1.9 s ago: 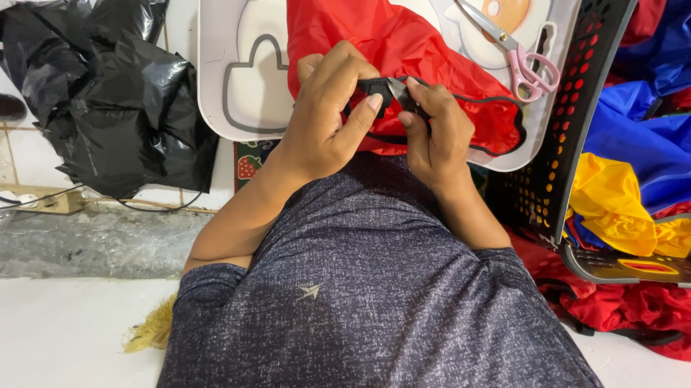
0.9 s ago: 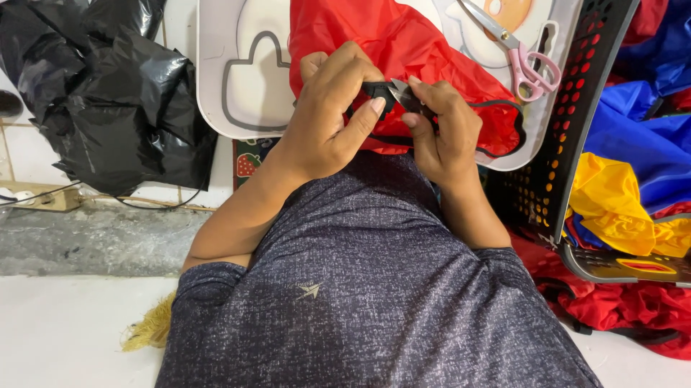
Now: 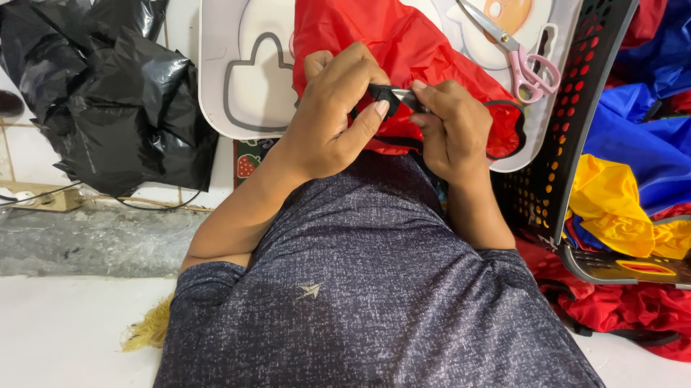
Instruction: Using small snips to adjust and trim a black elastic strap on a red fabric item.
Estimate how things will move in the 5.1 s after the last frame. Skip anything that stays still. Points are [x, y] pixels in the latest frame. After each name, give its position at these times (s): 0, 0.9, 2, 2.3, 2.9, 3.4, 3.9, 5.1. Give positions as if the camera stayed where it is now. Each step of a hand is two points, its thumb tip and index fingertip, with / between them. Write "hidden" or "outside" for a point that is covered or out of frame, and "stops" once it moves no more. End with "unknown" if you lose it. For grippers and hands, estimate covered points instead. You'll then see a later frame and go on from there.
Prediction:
small black thread snips: [416, 101] [412, 107] [419, 110] [413, 108] [418, 108] [409, 107] [418, 110] [436, 109]
right hand: [418, 108]/[420, 89] [412, 113]/[417, 93] [412, 124]/[421, 94] [406, 121]/[417, 93] [409, 125]/[419, 93] [404, 115]/[412, 97] [409, 126]/[420, 93] [427, 119]/[436, 89]

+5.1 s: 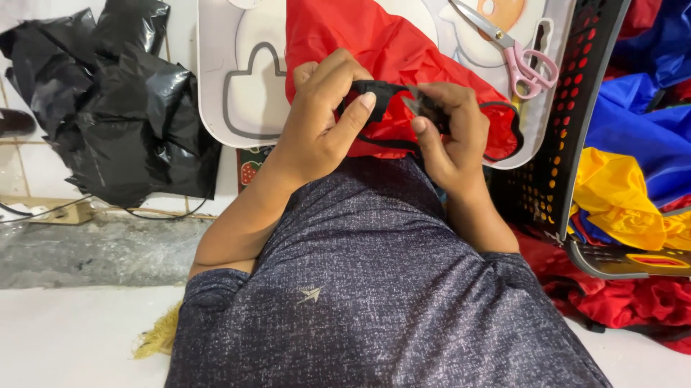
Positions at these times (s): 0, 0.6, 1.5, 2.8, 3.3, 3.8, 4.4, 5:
red fabric item with black elastic trim: [389, 61] [404, 65] [411, 63] [407, 62] [404, 61] stops
small black thread snips: [429, 108] [408, 102] [412, 100] [401, 102] [446, 101] [421, 109] [397, 105] [396, 104]
left hand: [372, 94]/[367, 104] [382, 96]/[377, 108] [384, 97]/[380, 106] [383, 105]/[381, 110] [386, 109]/[380, 103] [378, 99]/[384, 95] stops
right hand: [420, 118]/[428, 87] [403, 116]/[414, 88] [409, 112]/[418, 93] [404, 107]/[412, 92] [438, 113]/[444, 84] [413, 121]/[427, 94] [396, 117]/[409, 91] [398, 112]/[407, 93]

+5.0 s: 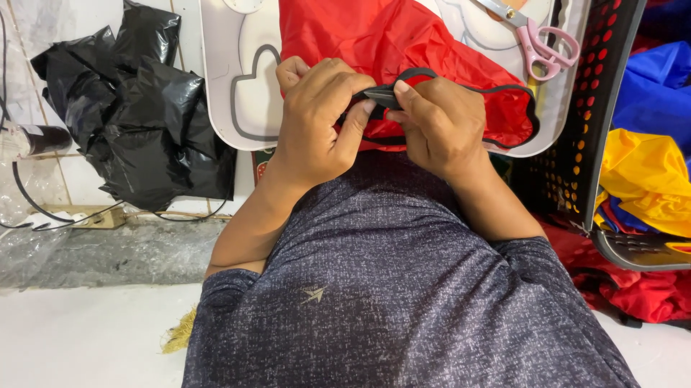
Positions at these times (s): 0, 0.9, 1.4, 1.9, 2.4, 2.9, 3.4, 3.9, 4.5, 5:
red fabric item with black elastic trim: [391, 54] [386, 54] [384, 49] [383, 49] [395, 51] [413, 50] [408, 48] stops
small black thread snips: [391, 98] [392, 97] [447, 85] [454, 89] [466, 73] [456, 75] [449, 82] [426, 100] [420, 100] [427, 103]
left hand: [367, 97]/[373, 93] [368, 97]/[374, 98] [351, 79]/[367, 82] [365, 82]/[381, 94] [398, 107]/[397, 96] [400, 106]/[387, 108] [395, 107]/[378, 114] [386, 97]/[376, 99] stops
right hand: [394, 107]/[401, 87] [393, 105]/[401, 85] [451, 99]/[451, 75] [411, 90]/[412, 103] [425, 79]/[442, 101] [417, 82]/[424, 93] [414, 88]/[418, 92] [413, 109]/[427, 79] [407, 112]/[424, 82] [413, 113]/[431, 86]

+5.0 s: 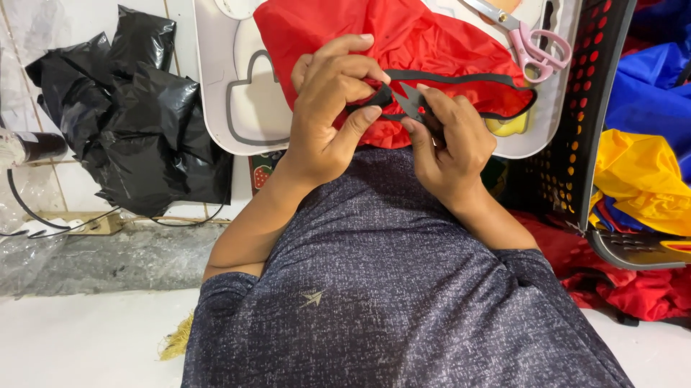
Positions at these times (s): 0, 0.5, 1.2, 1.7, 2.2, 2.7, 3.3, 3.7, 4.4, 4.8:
small black thread snips: [421, 108] [408, 109] [418, 109] [404, 109] [405, 108] [419, 106] [405, 111] [421, 103] [408, 111] [402, 109]
right hand: [407, 118]/[425, 92] [401, 123]/[410, 99] [406, 123]/[415, 95] [397, 126]/[406, 98] [397, 123]/[405, 101] [410, 119]/[415, 99] [397, 123]/[405, 100] [417, 115]/[415, 89] [399, 126]/[411, 98] [395, 120]/[407, 96]

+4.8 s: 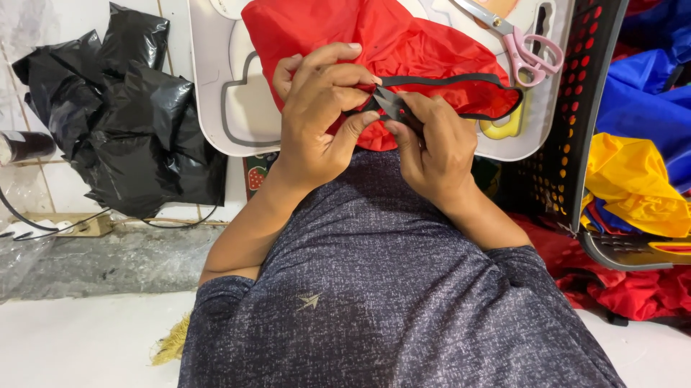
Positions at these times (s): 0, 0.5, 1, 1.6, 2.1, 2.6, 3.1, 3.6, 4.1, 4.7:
red fabric item with black elastic trim: [385, 58] [384, 58] [385, 59] [387, 59] [386, 57] [389, 59] [383, 65] [383, 72] [386, 80] [387, 80]
small black thread snips: [399, 110] [408, 110] [414, 108] [439, 101] [433, 92] [426, 106] [417, 82] [415, 71] [427, 105] [407, 111]
left hand: [377, 106]/[367, 111] [380, 110]/[369, 111] [377, 111]/[372, 109] [382, 117]/[380, 111] [382, 117]/[379, 112] [376, 116]/[374, 106] [366, 102]/[369, 104] [369, 110]/[359, 107] [366, 116]/[343, 113] [369, 118]/[358, 112]
right hand: [392, 121]/[405, 97] [401, 121]/[411, 98] [402, 122]/[410, 97] [404, 106]/[409, 82] [407, 93]/[406, 82] [391, 103]/[394, 95] [395, 90]/[396, 100] [405, 91]/[396, 86] [416, 120]/[424, 83] [401, 126]/[411, 97]

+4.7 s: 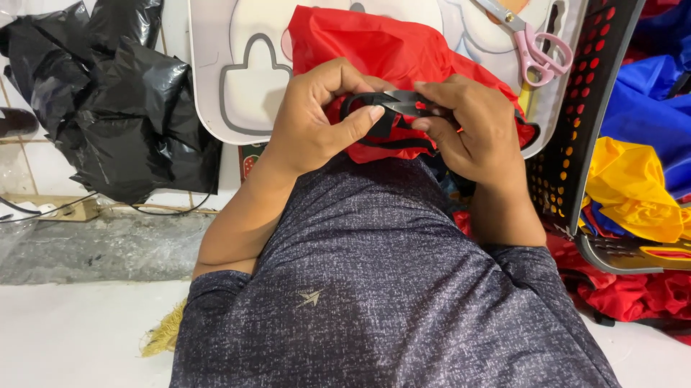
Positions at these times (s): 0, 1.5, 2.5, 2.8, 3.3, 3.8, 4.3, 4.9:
small black thread snips: [419, 105] [415, 110] [410, 113] [413, 110] [421, 109] [418, 108] [425, 102] [433, 104]
left hand: [380, 111]/[370, 103] [387, 119]/[385, 108] [383, 120]/[383, 107] [386, 121]/[387, 105] [387, 115]/[387, 107] [388, 117]/[386, 107] [390, 112]/[390, 103] [388, 103]/[391, 100]
right hand: [411, 120]/[424, 90] [412, 119]/[422, 96] [408, 127]/[413, 94] [413, 122]/[418, 91] [422, 116]/[429, 93] [419, 111]/[430, 94] [432, 108]/[438, 87] [402, 106]/[403, 108]

